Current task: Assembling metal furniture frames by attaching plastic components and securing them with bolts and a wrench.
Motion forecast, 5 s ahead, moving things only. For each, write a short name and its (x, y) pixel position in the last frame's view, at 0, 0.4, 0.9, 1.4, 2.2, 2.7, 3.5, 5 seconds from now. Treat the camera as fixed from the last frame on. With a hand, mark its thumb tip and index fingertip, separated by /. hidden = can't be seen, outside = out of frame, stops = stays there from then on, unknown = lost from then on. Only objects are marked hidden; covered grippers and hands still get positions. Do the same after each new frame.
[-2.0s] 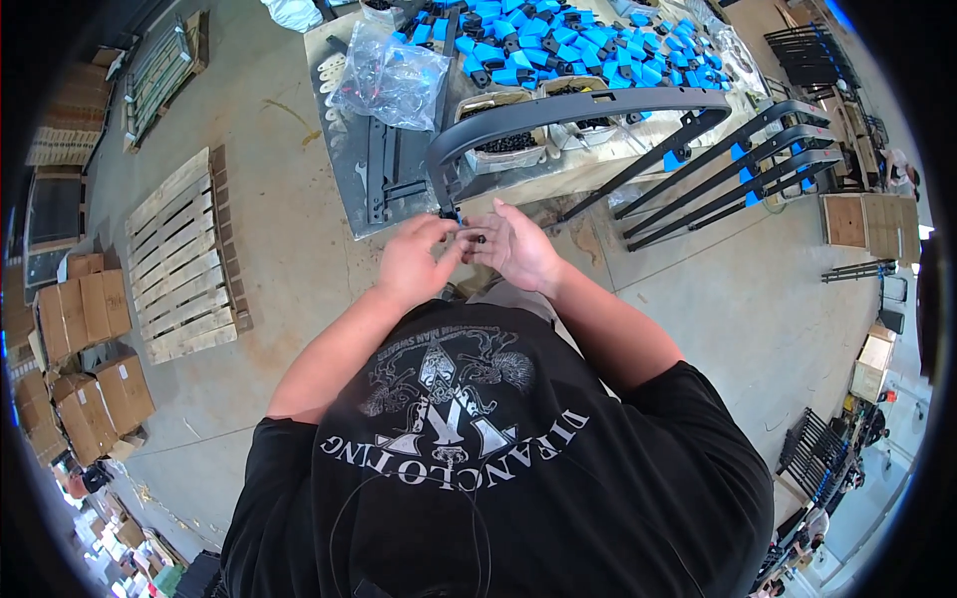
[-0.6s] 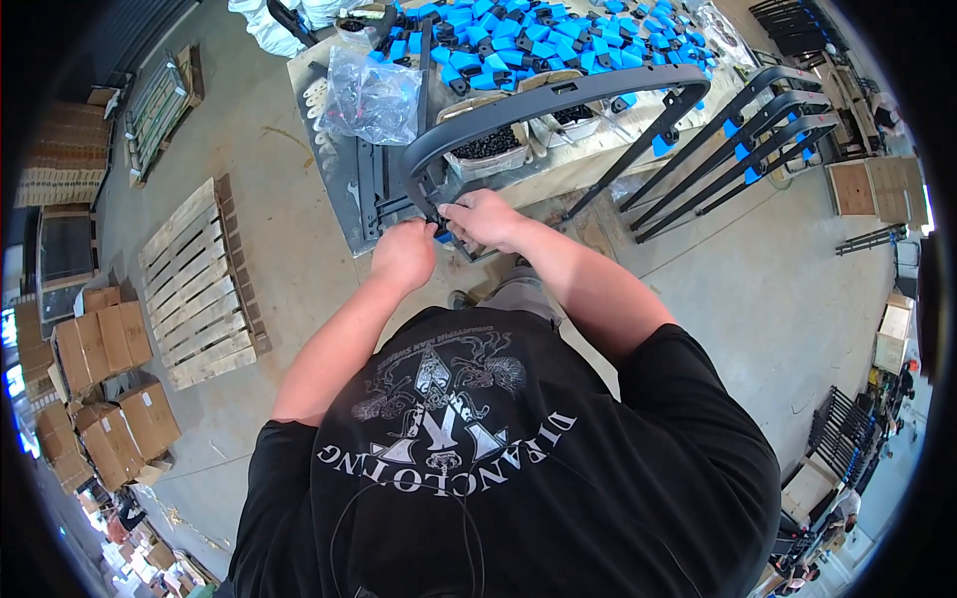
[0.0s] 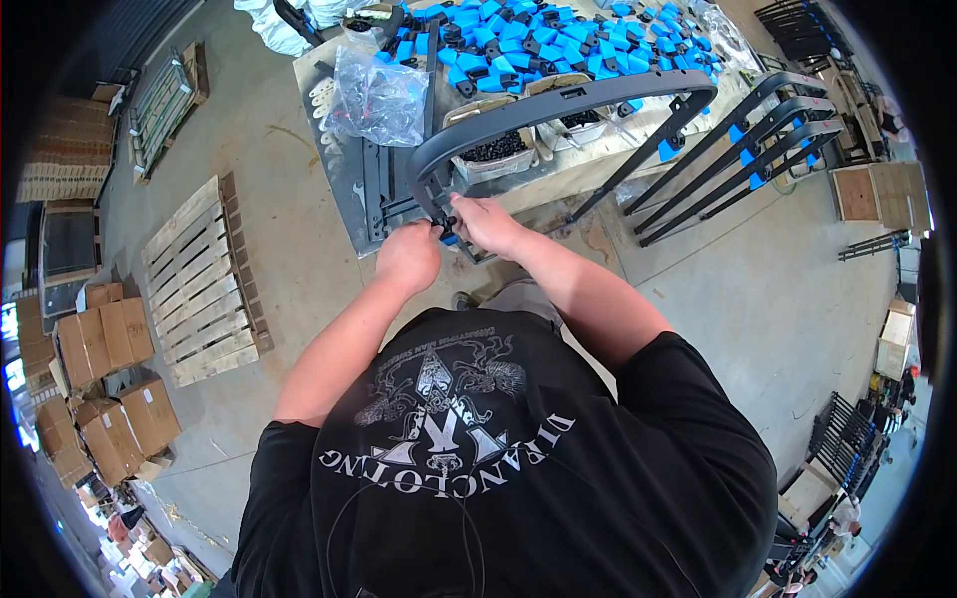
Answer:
black U-shaped metal frame with blue fittings: (553, 103) (506, 98) (533, 89) (547, 92) (541, 106) stops
yellow and black T-handle hex wrench: hidden (584, 94) (584, 94) (584, 94) (584, 94) (499, 189) (401, 245) (409, 243)
silver ratchet wrench: hidden hidden hidden hidden hidden (560, 206) (551, 253) (480, 261)
left hand: (435, 230)/(426, 240) (431, 228)/(420, 237) (431, 229)/(419, 235) (431, 228)/(420, 238) (426, 240)/(419, 251) (492, 211)/(491, 196) (406, 230)/(401, 235) (421, 228)/(416, 233)
right hand: (453, 196)/(457, 231) (442, 217)/(447, 226) (442, 214)/(441, 221) (478, 171)/(491, 170) (593, 110)/(589, 108) (556, 218)/(555, 212) (535, 251)/(530, 253) (455, 247)/(462, 251)

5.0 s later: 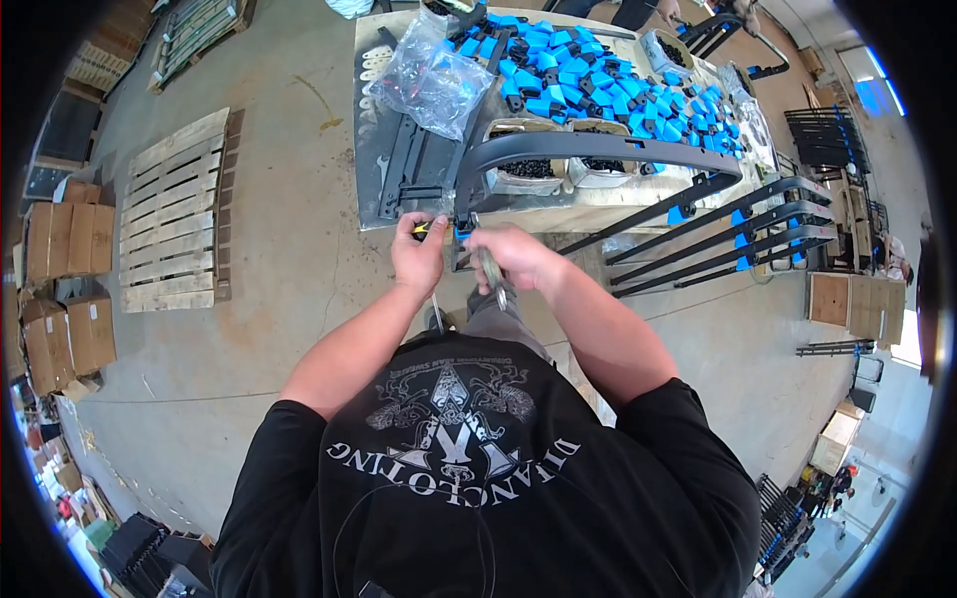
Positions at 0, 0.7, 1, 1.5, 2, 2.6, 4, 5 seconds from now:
silver ratchet wrench: (489, 269) (478, 232) (472, 237) (481, 237) (486, 276) (486, 280) (477, 236) (477, 252)
left hand: (443, 220)/(436, 222) (447, 219)/(439, 224) (443, 219)/(435, 224) (443, 219)/(433, 221) (442, 222)/(432, 224) (443, 221)/(433, 223) (444, 218)/(435, 222) (451, 261)/(439, 257)
right hand: (471, 249)/(473, 254) (469, 258)/(469, 267) (472, 251)/(479, 248) (471, 255)/(475, 259) (465, 259)/(465, 267) (472, 265)/(472, 276) (471, 265)/(487, 255) (463, 286)/(492, 260)

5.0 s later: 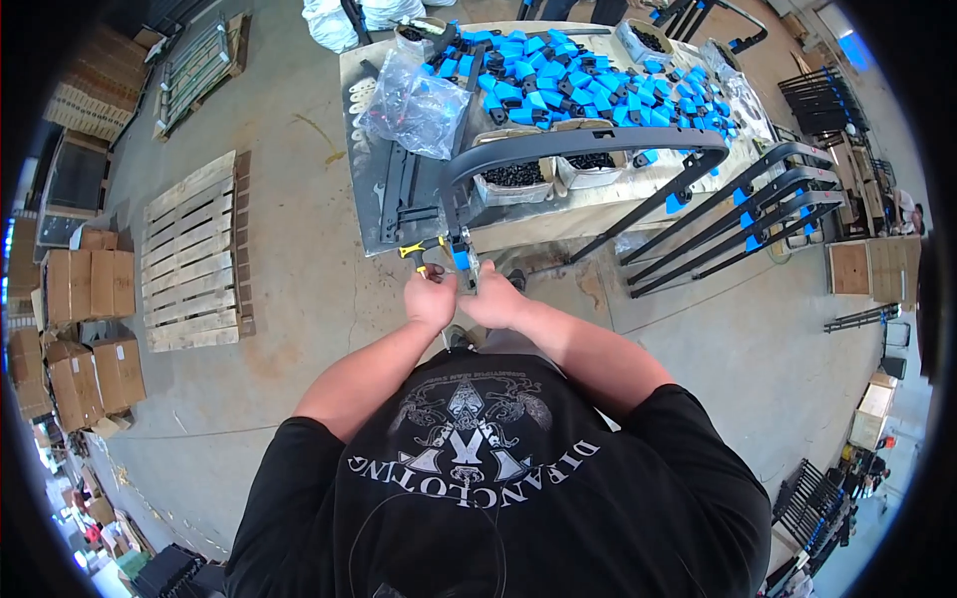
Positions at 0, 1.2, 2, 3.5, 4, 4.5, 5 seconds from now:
yellow and black T-handle hex wrench: (417, 250) (599, 239) (700, 202) (678, 195) stops
silver ratchet wrench: (474, 265) (604, 285) (647, 228) (641, 214) (679, 246) (679, 231) hidden
left hand: (451, 277)/(440, 275) (593, 261)/(589, 256) (661, 211)/(645, 201) (654, 229)/(639, 225) (678, 217)/(675, 221) (686, 221)/(687, 226) (666, 234)/(657, 234)
right hand: (463, 300)/(491, 271) (600, 250)/(579, 255) (700, 202)/(691, 202) (685, 186)/(677, 205) (693, 184)/(682, 202) (688, 185)/(675, 198) (678, 191)/(680, 199)

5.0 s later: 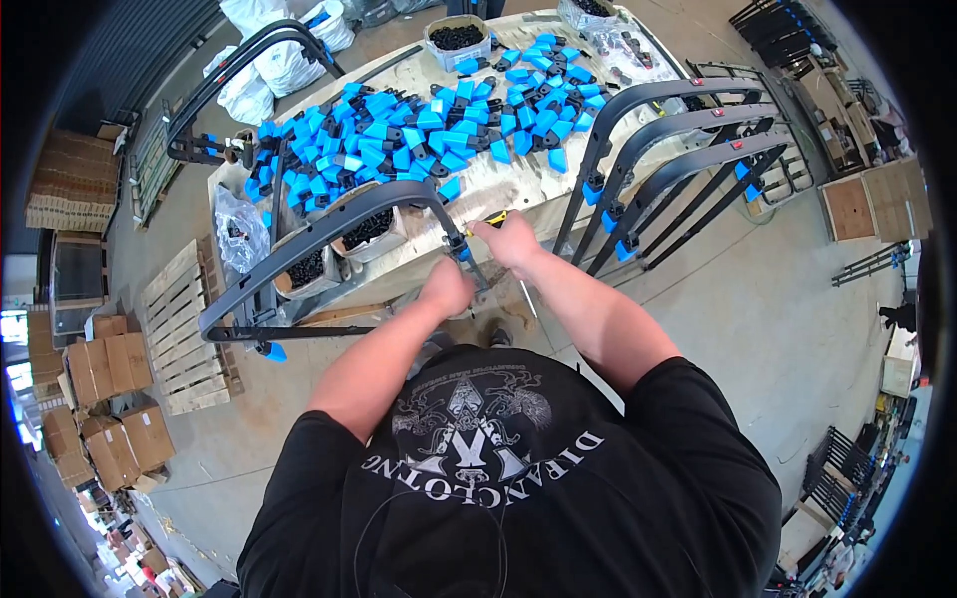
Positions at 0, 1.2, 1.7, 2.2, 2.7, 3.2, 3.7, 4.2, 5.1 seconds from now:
black U-shaped metal frame with blue fittings: (302, 244) (302, 244) (302, 244) (302, 244) (302, 244) (302, 244) (302, 244) (321, 244) (303, 254)
yellow and black T-handle hex wrench: (490, 223) (492, 218) (479, 222) (493, 222) (493, 224) (425, 305) (271, 260) (279, 251) (279, 251)
silver ratchet wrench: hidden hidden hidden (441, 284) (306, 278) (322, 273) (338, 267) (354, 262) hidden
left hand: (470, 280)/(465, 280) (462, 268)/(460, 270) (467, 267)/(458, 258) (451, 277)/(441, 279) (320, 281)/(308, 270) (336, 363)/(334, 354) (301, 359)/(297, 353) (287, 328)/(284, 332) (283, 342)/(280, 346)
right hand: (474, 225)/(502, 225) (465, 226)/(494, 218) (471, 257)/(486, 239) (494, 244)/(502, 248) (501, 232)/(504, 237) (472, 301)/(484, 294) (362, 280)/(388, 270) (462, 241)/(490, 233) (452, 247)/(471, 256)

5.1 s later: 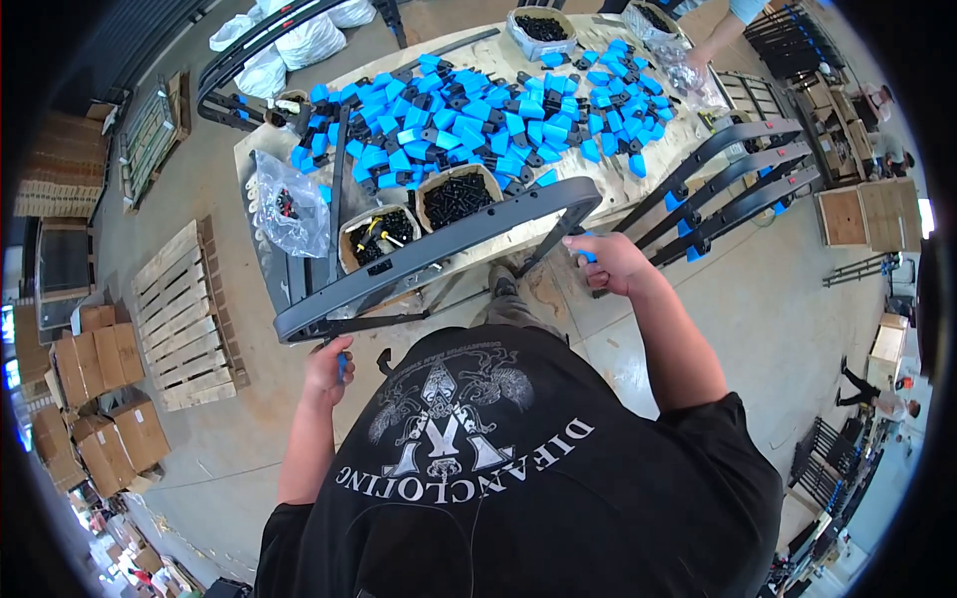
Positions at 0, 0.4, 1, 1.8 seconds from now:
black U-shaped metal frame with blue fittings: (446, 242) (446, 244) (439, 241) (413, 234)
right hand: (568, 242)/(585, 252) (557, 256)/(578, 232) (549, 244)/(557, 234) (398, 249)/(404, 239)

